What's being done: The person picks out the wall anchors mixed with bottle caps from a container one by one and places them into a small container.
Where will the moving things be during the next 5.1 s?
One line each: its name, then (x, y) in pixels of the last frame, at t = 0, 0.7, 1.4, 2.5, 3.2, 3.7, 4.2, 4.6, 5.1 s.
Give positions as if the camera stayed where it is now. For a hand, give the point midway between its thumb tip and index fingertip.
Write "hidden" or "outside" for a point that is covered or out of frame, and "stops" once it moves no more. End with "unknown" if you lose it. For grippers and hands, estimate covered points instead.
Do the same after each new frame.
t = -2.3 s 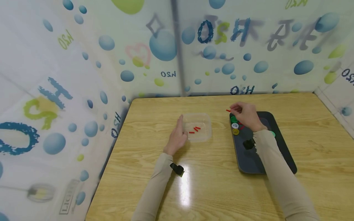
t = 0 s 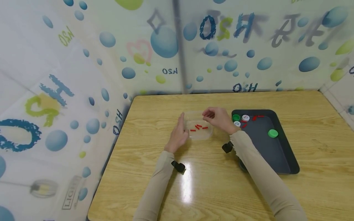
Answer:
right hand: (200, 118) (214, 114) (228, 113) (254, 112) (259, 115) (260, 116) (256, 118) stops

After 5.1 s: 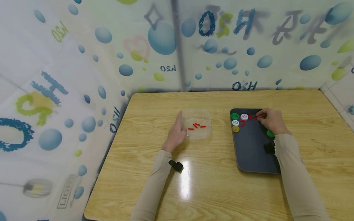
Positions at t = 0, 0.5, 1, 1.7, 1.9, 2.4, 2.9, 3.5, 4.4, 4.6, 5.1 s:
red wall anchor: (256, 117) (256, 117) (257, 112) (245, 108) (241, 108) (232, 108) (222, 108) (213, 111) (200, 117) (197, 118) (197, 124)
right hand: (255, 118) (254, 117) (254, 113) (243, 109) (239, 109) (231, 108) (220, 108) (211, 111) (197, 117) stops

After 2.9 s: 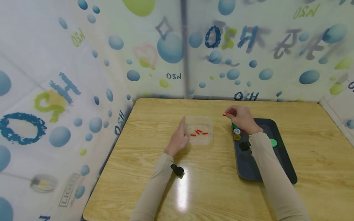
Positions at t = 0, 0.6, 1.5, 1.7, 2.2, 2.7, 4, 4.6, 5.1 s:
red wall anchor: (225, 115) (216, 118) (203, 123) (200, 124) (200, 130) stops
right hand: (223, 114) (214, 118) (200, 123) (198, 123) (198, 122) (205, 120) (234, 116) (241, 120) (245, 123)

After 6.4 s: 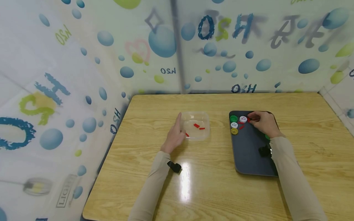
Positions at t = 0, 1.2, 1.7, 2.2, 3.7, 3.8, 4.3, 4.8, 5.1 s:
red wall anchor: (249, 119) (248, 118) (246, 115) (238, 114) (208, 114) (207, 114) (199, 116) (194, 119) (192, 128)
right hand: (246, 119) (248, 118) (246, 116) (238, 113) (208, 113) (206, 114) (198, 115) (193, 118) (191, 121)

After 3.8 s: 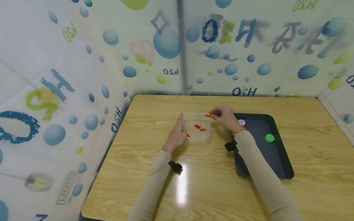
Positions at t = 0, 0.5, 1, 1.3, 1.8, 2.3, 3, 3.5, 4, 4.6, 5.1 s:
red wall anchor: (208, 115) (201, 117) (196, 120) (193, 130) stops
right hand: (207, 115) (200, 116) (195, 119) (193, 121) (196, 118) (204, 114) (218, 112) (230, 112) (241, 114) (245, 121) (244, 122)

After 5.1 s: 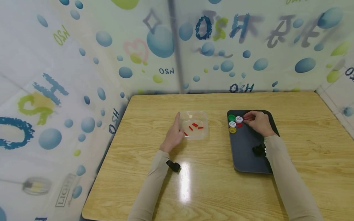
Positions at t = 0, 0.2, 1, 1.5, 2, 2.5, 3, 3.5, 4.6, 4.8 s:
red wall anchor: (246, 120) (246, 119) (244, 114) (238, 113) (226, 112) (211, 114) (201, 119) (195, 121) (193, 133) (193, 133)
right hand: (242, 119) (243, 119) (243, 114) (237, 113) (225, 112) (210, 115) (200, 119) (194, 122) (204, 116) (208, 116)

